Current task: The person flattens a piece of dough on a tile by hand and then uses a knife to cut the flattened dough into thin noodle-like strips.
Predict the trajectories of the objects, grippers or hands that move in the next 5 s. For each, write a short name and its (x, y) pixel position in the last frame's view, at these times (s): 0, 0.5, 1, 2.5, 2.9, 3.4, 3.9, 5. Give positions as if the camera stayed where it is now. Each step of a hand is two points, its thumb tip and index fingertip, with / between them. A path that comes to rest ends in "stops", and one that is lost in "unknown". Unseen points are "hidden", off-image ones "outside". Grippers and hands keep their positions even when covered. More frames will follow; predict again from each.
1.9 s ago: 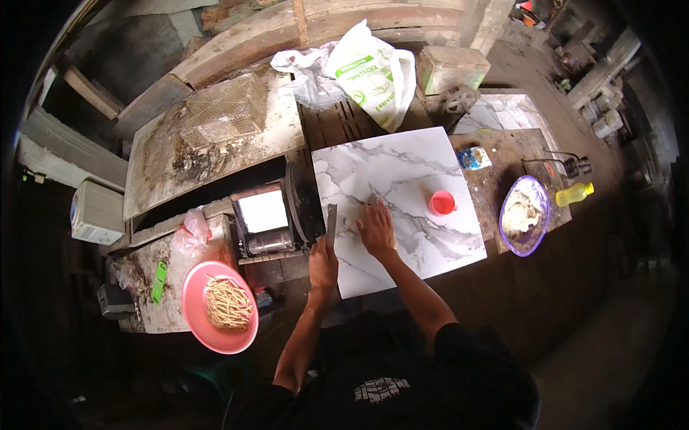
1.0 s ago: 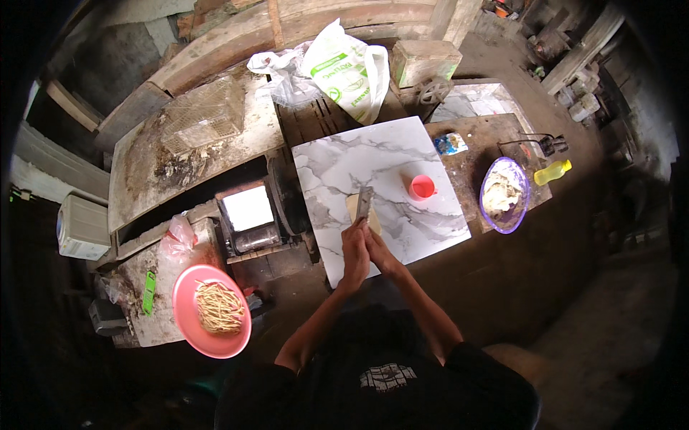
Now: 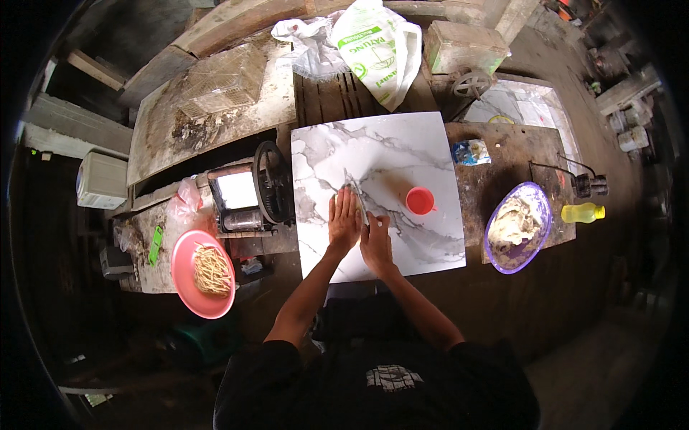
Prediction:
metal kitchen knife: (360, 201) (363, 205) (364, 203) (371, 217) (374, 219) (372, 205) (364, 205) (365, 207)
left hand: (359, 216)/(351, 196) (366, 218)/(359, 195) (366, 215)/(363, 192) stops
right hand: (365, 232)/(369, 219) (362, 229)/(368, 219) (362, 227)/(370, 220) (365, 250)/(373, 242) (369, 251)/(377, 245) (373, 228)/(376, 229) (362, 228)/(367, 224) (365, 240)/(372, 230)

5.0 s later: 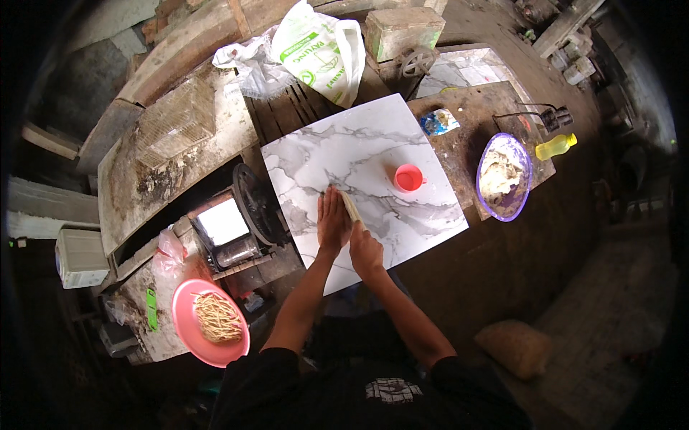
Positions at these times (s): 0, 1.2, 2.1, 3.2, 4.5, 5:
metal kitchen knife: (347, 211) (360, 217) (344, 209) (355, 224) (345, 213) (346, 214)
right hand: (356, 242)/(359, 231) (366, 240)/(371, 240) (349, 232)/(353, 224) (358, 254)/(364, 246) (347, 235)/(353, 228) (351, 243)/(356, 229)

